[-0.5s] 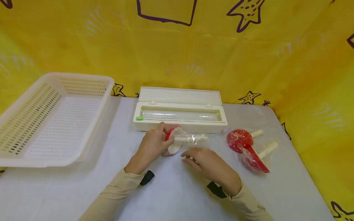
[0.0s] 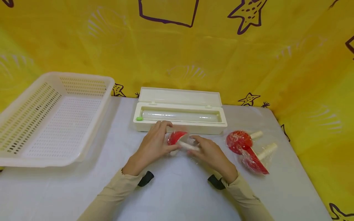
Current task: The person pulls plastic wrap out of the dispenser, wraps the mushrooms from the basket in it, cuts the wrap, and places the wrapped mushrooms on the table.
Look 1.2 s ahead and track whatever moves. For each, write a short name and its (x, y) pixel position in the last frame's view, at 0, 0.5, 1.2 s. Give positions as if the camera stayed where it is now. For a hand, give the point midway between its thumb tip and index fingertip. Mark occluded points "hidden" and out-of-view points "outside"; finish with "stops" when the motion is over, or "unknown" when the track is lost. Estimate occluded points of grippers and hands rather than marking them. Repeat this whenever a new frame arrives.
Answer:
red toy mushroom in plastic wrap: (180, 141) (182, 144) (178, 150)
left hand: (175, 139) (181, 152) (170, 153)
right hand: (187, 147) (187, 152) (188, 156)

